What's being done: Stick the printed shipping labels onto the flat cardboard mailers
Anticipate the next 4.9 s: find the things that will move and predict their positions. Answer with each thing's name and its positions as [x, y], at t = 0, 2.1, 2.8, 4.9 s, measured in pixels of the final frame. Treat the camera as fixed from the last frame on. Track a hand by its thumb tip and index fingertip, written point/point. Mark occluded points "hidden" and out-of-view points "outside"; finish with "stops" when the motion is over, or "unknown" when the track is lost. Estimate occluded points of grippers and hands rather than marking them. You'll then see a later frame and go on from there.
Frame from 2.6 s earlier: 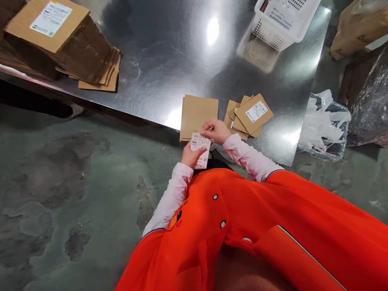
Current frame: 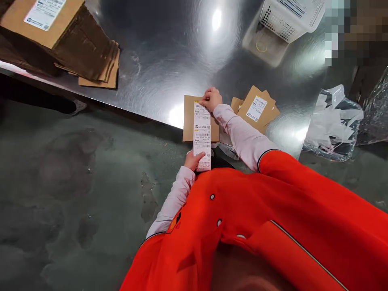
strip of printed shipping labels: [202, 145] [183, 132] [193, 139] [185, 126]
left hand: [207, 153]/[203, 151] [182, 126]/[182, 127] [191, 149]/[188, 144] [180, 128]/[179, 125]
right hand: [201, 102]/[202, 101] [227, 112]/[231, 109] [190, 147]/[190, 145] unknown

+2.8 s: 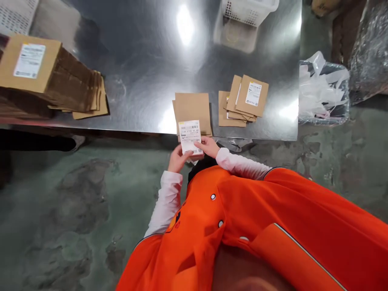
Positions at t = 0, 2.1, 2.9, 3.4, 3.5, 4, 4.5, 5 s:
strip of printed shipping labels: [191, 139] [181, 128] [201, 144] [202, 141] [205, 153] [186, 133] [185, 130] [204, 140]
flat brown cardboard mailer: [193, 112] hidden [243, 96] [243, 96] [243, 96] [243, 96] hidden hidden
flat brown cardboard mailer: hidden [192, 118] [192, 118] [192, 118] [192, 118] [196, 116] [241, 91] [251, 95]
left hand: [191, 148]/[188, 145] [176, 131]/[174, 130] [198, 138]/[195, 145] [209, 152]/[206, 151] [210, 159]/[207, 160] [192, 147]/[189, 146] [193, 144]/[189, 142] [202, 139]/[198, 140]

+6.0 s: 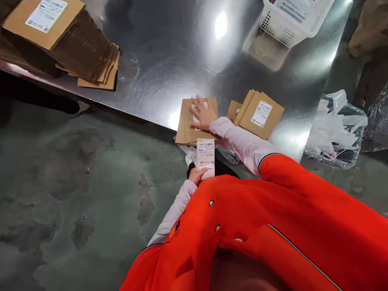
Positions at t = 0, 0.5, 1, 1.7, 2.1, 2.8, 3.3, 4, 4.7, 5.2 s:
strip of printed shipping labels: [206, 158] [190, 153] [208, 141] [198, 147] [194, 148] [180, 146] [188, 141] [204, 152] [198, 160] [187, 147]
flat brown cardboard mailer: [198, 120] [202, 115] [258, 112] [258, 112] [258, 112] [258, 112] hidden hidden hidden hidden
flat brown cardboard mailer: hidden hidden [194, 122] [194, 122] [194, 122] [194, 121] [267, 113] stops
left hand: [210, 167]/[207, 165] [195, 166]/[193, 161] [200, 151]/[200, 149] [199, 147]/[193, 147] [195, 164]/[193, 161] [185, 156]/[184, 152] [193, 152]/[192, 151] [201, 146]/[196, 151] [205, 174]/[202, 170] [191, 162]/[188, 158]
right hand: [191, 119]/[190, 101] [215, 116]/[220, 115] [209, 143]/[209, 131] [197, 131]/[198, 130] [197, 107]/[205, 96] [208, 124]/[212, 122] [216, 137]/[223, 122] [200, 142]/[201, 142] [185, 128]/[183, 111] [208, 122]/[212, 119]

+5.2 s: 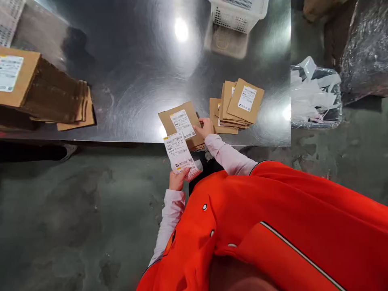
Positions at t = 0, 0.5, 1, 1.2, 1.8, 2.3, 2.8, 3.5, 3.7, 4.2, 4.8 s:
strip of printed shipping labels: [181, 155] [188, 148] [194, 158] [194, 155] [194, 167] [183, 157] [187, 152] [192, 159] [191, 158] [191, 156] [175, 163]
flat brown cardboard mailer: [182, 125] [252, 93] stops
flat brown cardboard mailer: hidden [182, 129] [182, 129] [182, 129] [182, 129] [182, 127] [237, 94] stops
left hand: [189, 168]/[185, 165] [192, 160]/[190, 157] [189, 152]/[187, 158] [195, 152]/[190, 155] [200, 175]/[198, 174] [191, 169]/[189, 165] [191, 161]/[189, 156] [189, 154]/[188, 156] [190, 152]/[187, 154] [197, 167]/[195, 164] [184, 171]/[183, 166]
right hand: [194, 125]/[197, 122] [202, 137]/[203, 130] [190, 152]/[190, 151] [187, 142]/[188, 141] [174, 142]/[169, 125] [195, 126]/[199, 124] [201, 140]/[203, 132] [190, 154]/[190, 153] [189, 151]/[190, 150] [181, 117]/[184, 108] [192, 134]/[199, 128]

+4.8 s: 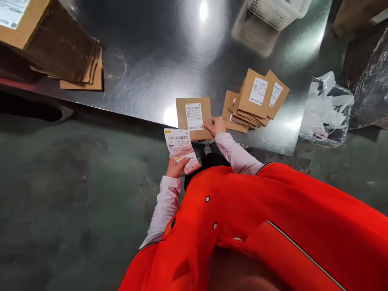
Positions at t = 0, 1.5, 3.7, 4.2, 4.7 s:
strip of printed shipping labels: [181, 150] [193, 143] [188, 123] [177, 118] [188, 139]
flat brown cardboard mailer: [194, 118] [270, 94] [270, 94] [270, 94] hidden
flat brown cardboard mailer: hidden [203, 118] [195, 115] [245, 92] [258, 95]
left hand: [190, 159]/[188, 154] [196, 151]/[190, 147] [190, 110]/[190, 111] [175, 108]/[177, 109] [187, 141]/[186, 137]

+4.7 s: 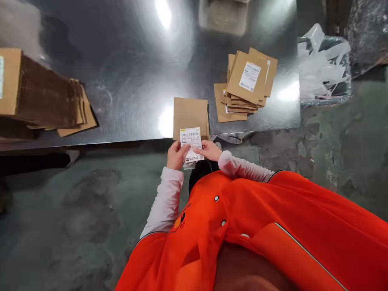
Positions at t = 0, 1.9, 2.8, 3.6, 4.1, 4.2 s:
strip of printed shipping labels: [192, 145] [177, 115] [194, 152] [195, 155] [189, 148] [188, 145]
flat brown cardboard mailer: [190, 118] [248, 77] [247, 82] stops
left hand: [191, 147]/[188, 143] [180, 123]/[178, 119] [193, 143]/[189, 148] [201, 167]/[198, 166] [178, 126]/[179, 129] [178, 127]/[179, 129]
right hand: [189, 151]/[192, 145] [249, 86]/[254, 82] [191, 139]/[192, 139] [185, 122]/[186, 105] [204, 132]/[208, 124] [204, 133]/[207, 123]

